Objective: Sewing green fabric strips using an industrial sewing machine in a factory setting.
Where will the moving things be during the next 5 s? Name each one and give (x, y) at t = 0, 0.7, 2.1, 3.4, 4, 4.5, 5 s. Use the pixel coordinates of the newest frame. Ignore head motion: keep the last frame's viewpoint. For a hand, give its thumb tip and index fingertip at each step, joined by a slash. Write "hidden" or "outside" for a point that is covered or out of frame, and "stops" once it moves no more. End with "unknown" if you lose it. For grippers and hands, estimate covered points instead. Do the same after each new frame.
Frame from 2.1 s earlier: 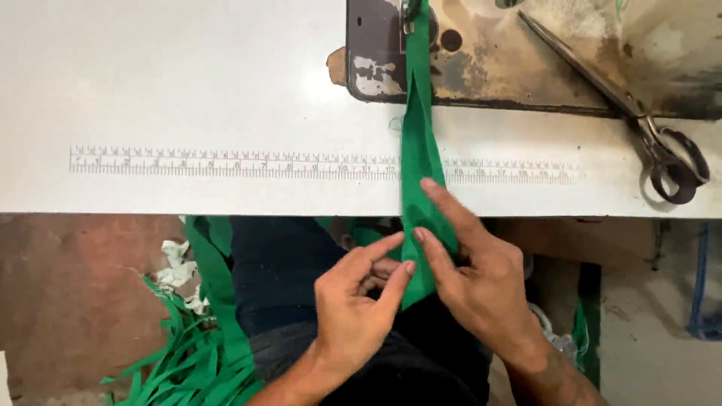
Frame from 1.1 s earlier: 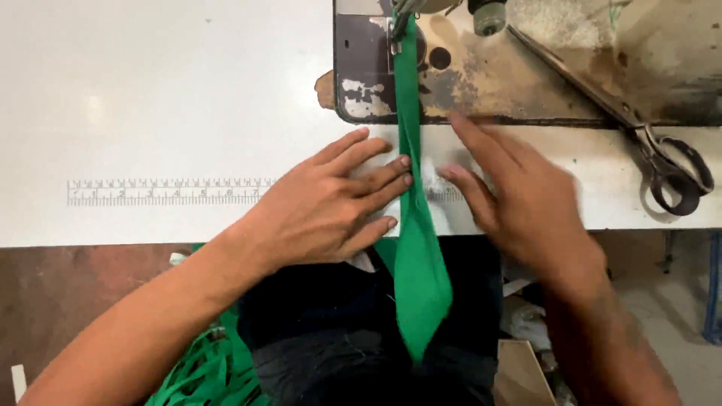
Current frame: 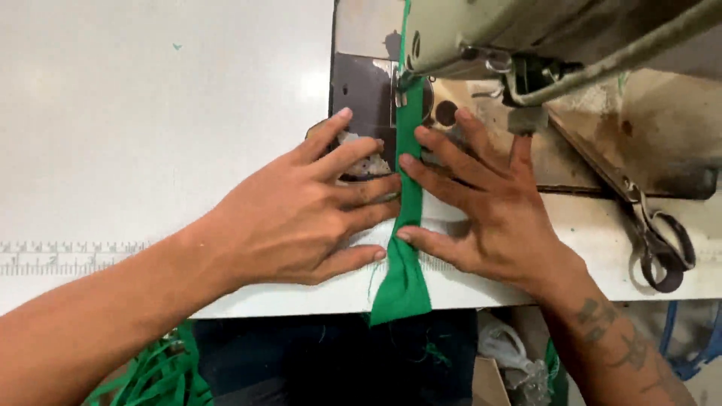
green fabric strip: (410, 192) (413, 240) (405, 250) (399, 235) (407, 226) (407, 206) (408, 197)
left hand: (386, 262)/(395, 205) (369, 312)/(351, 278) (390, 307)/(394, 250) (382, 317)/(394, 257) (385, 326)/(401, 265) (383, 321)/(391, 257) (379, 251)/(391, 196)
right hand: (402, 236)/(403, 162) (406, 317)/(455, 273) outside/(352, 392) (373, 351)/(383, 326) (404, 261)/(406, 195) (388, 281)/(399, 199) (396, 219)/(400, 142)

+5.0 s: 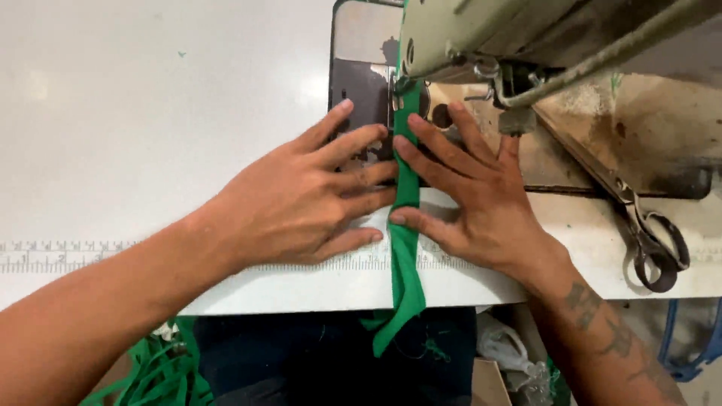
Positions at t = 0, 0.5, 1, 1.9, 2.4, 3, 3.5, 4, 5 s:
green fabric strip: (407, 197) (412, 245) (406, 241) (408, 234) (405, 236) (402, 231) (406, 221) (405, 222) (404, 199)
left hand: (379, 250)/(391, 197) (371, 333)/(358, 306) (395, 362)/(394, 345) (383, 312)/(406, 252) (386, 326)/(404, 258) (377, 329)/(400, 261) (379, 339)/(405, 265) (382, 347)/(399, 270) (388, 268)/(401, 193)
right hand: (396, 219)/(399, 144) (416, 325)/(462, 289) (410, 332)/(393, 292) (403, 337)/(425, 273) (411, 348)/(455, 285) (401, 342)/(433, 279) (406, 242)/(403, 186) (391, 272)/(398, 189) (430, 230)/(450, 209)

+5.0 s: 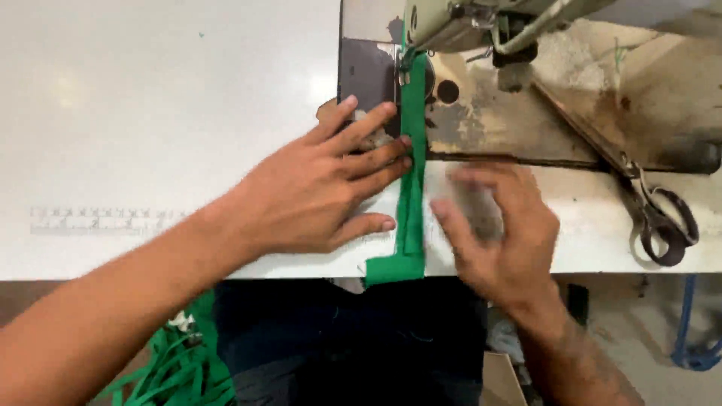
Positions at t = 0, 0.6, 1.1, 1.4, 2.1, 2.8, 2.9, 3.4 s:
green fabric strip: (413, 169) (418, 191) (412, 186) (417, 174) (414, 188) (416, 188) (414, 189) (413, 166)
left hand: (398, 234)/(410, 165) (395, 256)/(379, 214) (398, 245)/(386, 221) (409, 251)/(405, 233) (395, 293)/(409, 253) (380, 310)/(407, 258) (374, 310)/(407, 265) (394, 11)/(376, 27)
right hand: (438, 199)/(457, 177) (431, 232)/(446, 250) (417, 237)/(438, 245) (417, 241)/(438, 248) (418, 248)/(428, 254) (406, 289)/(410, 249) (401, 295)/(407, 252) (378, 319)/(402, 257)

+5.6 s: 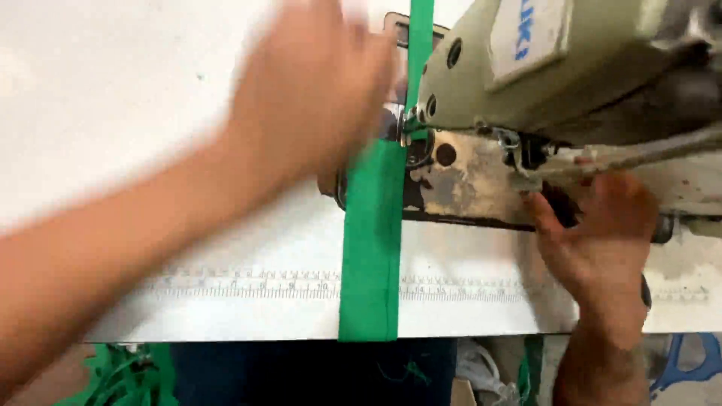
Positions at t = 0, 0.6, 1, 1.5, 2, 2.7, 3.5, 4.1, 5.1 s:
green fabric strip: (371, 242) (348, 246) (349, 243) (316, 207) (463, 291) (398, 284) (388, 273) (363, 248) (353, 218)
large metal scissors: (570, 209) (545, 235) (538, 228) (625, 234) stops
right hand: (534, 194)/(574, 166) (468, 204)/(485, 208) (441, 187)/(462, 182) (363, 374)/(379, 343) (557, 372)/(575, 349) (411, 345)/(416, 340) (413, 337)/(402, 311) (385, 305)/(347, 300) (344, 283)/(333, 253)

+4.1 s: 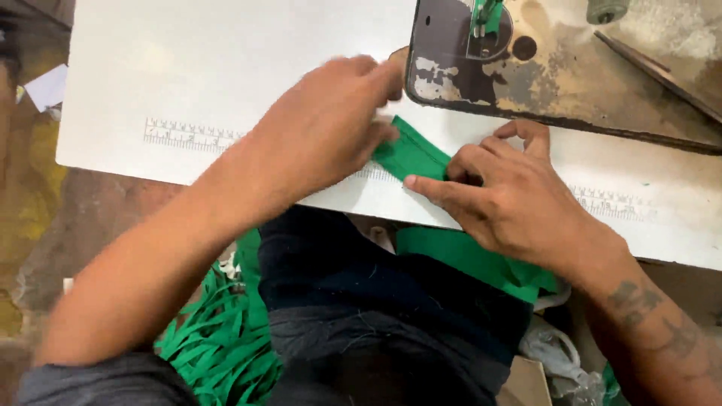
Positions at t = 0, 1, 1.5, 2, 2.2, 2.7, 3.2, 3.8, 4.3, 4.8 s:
green fabric strip: (426, 164) (420, 130) (420, 175) (446, 197) (437, 219) (443, 206) (461, 204) (464, 207) (465, 210) (480, 181)
left hand: (383, 142)/(387, 109) (390, 149)/(397, 113) (406, 124)/(394, 99) (436, 192)/(430, 151) (446, 184)/(443, 142) (448, 183)/(444, 146) (463, 184)/(461, 140) (474, 186)/(457, 148) (470, 184)/(460, 150) (479, 125)/(477, 81)
right hand: (442, 200)/(404, 181) (403, 172)/(393, 135) (406, 170)/(399, 153) (465, 268)/(469, 249) (453, 280)/(451, 257) (461, 184)/(469, 150) (471, 182)/(476, 142) (470, 172)/(468, 122) (460, 176)/(468, 121) (484, 115)/(486, 64)

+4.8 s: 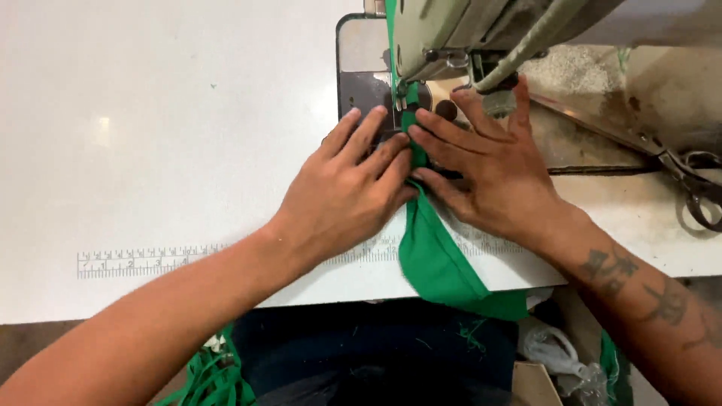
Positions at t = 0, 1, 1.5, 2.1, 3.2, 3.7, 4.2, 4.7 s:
green fabric strip: (431, 242) (431, 239) (419, 233) (420, 251) (417, 259) (414, 246) (418, 247) (415, 206)
left hand: (418, 190)/(406, 152) (416, 168)/(404, 139) (383, 241)/(372, 223) (416, 325)/(412, 308) (395, 293)/(410, 253) (404, 297)/(410, 254) (404, 312)/(411, 256) (387, 240)/(402, 202)
right hand: (422, 174)/(411, 134) (420, 157)/(408, 116) (418, 288)/(451, 210) (428, 313)/(407, 274) (422, 345)/(421, 300) (410, 264)/(406, 205) (411, 277)/(407, 212) (415, 224)/(405, 158)

